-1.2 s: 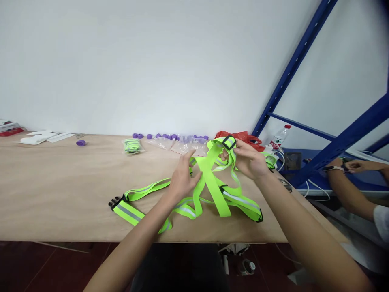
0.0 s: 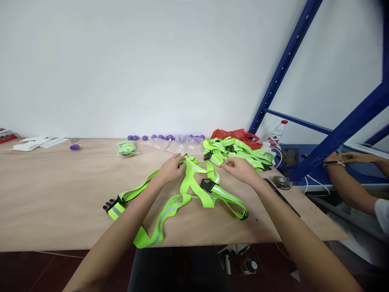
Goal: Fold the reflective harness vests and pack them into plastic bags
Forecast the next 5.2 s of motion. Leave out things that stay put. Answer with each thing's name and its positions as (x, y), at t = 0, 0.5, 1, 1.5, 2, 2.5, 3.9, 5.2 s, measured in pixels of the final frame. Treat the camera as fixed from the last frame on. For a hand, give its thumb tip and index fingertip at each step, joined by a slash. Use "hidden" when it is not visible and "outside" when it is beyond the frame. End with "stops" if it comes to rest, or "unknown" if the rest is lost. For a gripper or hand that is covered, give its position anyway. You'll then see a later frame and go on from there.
neon green reflective harness vest: (190, 180) (189, 184) (187, 183) (182, 182) (180, 185) (181, 184) (184, 188) (180, 184)
left hand: (186, 163)/(189, 159) (211, 208)/(214, 200) (198, 213)/(197, 198) (192, 197)/(186, 193) (189, 201)/(185, 203) (177, 200)/(185, 192) (182, 193)/(173, 209) (174, 181)/(169, 185)
right hand: (221, 165)/(223, 167) (227, 187)/(225, 185) (265, 177)/(253, 176) (263, 193)/(264, 184) (254, 211)/(241, 200) (240, 206)/(236, 196) (208, 180)/(200, 177) (206, 192)/(196, 188)

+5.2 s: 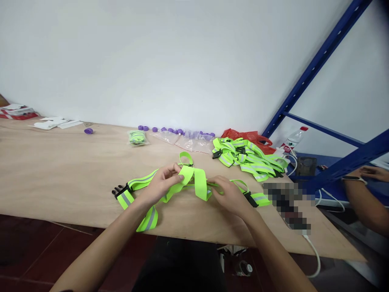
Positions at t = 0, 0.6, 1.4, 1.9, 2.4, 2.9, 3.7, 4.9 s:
neon green reflective harness vest: (190, 178) (193, 169) (190, 201) (189, 203) (187, 199) (194, 179) (185, 210) (187, 211)
left hand: (187, 175)/(180, 178) (187, 160)/(181, 164) (174, 205)/(180, 202) (157, 191)/(161, 189) (163, 190)/(166, 191) (143, 173)/(155, 164) (154, 213)/(161, 206) (229, 205)/(225, 201)
right hand: (214, 190)/(204, 185) (209, 188)/(203, 187) (227, 208)/(226, 214) (221, 210)/(227, 213) (226, 207)/(240, 206) (250, 190)/(253, 194) (247, 223)/(249, 217) (246, 254)/(248, 227)

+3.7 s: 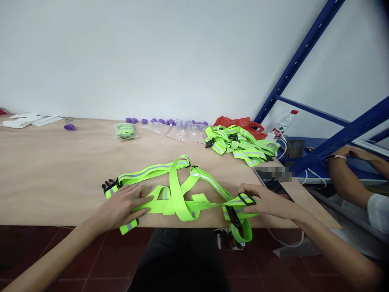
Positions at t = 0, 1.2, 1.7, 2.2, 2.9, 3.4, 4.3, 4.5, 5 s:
neon green reflective harness vest: (178, 201) (180, 201) (178, 201) (176, 202) (178, 195) (170, 193) (172, 190) (169, 189) (174, 189)
left hand: (147, 206)/(154, 199) (221, 192)/(218, 188) (220, 191)/(224, 191) (240, 214)/(240, 212) (230, 222)/(232, 217) (215, 210)/(222, 200) (158, 197)/(159, 183) (153, 196)/(154, 186) (155, 193)/(152, 194)
right hand: (239, 207)/(241, 201) (237, 237)/(239, 211) (238, 194)/(240, 203) (219, 182)/(218, 177) (240, 167)/(246, 167) (234, 187)/(237, 191) (207, 207)/(207, 198) (201, 215)/(207, 213) (205, 203)/(208, 211)

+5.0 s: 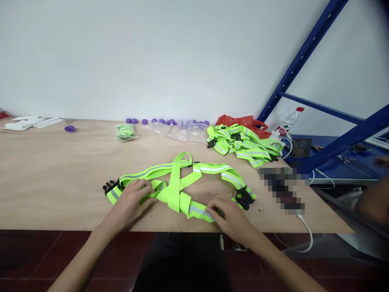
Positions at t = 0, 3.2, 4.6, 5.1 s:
neon green reflective harness vest: (175, 191) (175, 161) (193, 172) (186, 177)
right hand: (208, 207)/(211, 215) (224, 137)/(226, 135) (220, 221)/(226, 212) (233, 196)/(232, 195)

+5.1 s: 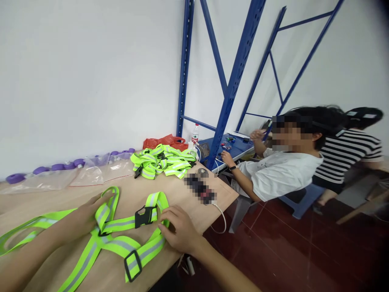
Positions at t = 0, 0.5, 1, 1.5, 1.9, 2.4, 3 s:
neon green reflective harness vest: (103, 235) (106, 234) (106, 238) (109, 238) (117, 206) (105, 197) (93, 179)
left hand: (92, 219)/(113, 191) (107, 209)/(113, 197) (96, 197)/(103, 197) (100, 183)/(102, 194) (91, 167)/(99, 181) (94, 177)/(87, 189) (52, 169)/(48, 166)
right hand: (161, 224)/(160, 224) (163, 222)/(160, 224) (162, 224)/(161, 228) (162, 223)/(160, 226) (117, 195)/(125, 170) (97, 161)/(110, 158) (147, 121)/(156, 131)

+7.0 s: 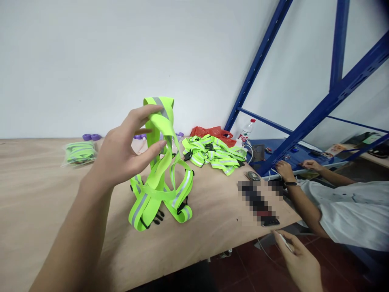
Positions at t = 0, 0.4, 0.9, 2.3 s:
neon green reflective harness vest: (159, 166) (164, 166) (164, 176) (149, 178)
white charging cable: (284, 241) (310, 228) hidden hidden
left hand: (162, 144)/(165, 109) (160, 141)/(163, 105) (160, 144)/(162, 122) (164, 138)/(160, 133)
right hand: (276, 235)/(277, 235) (308, 226)/(306, 229) unknown

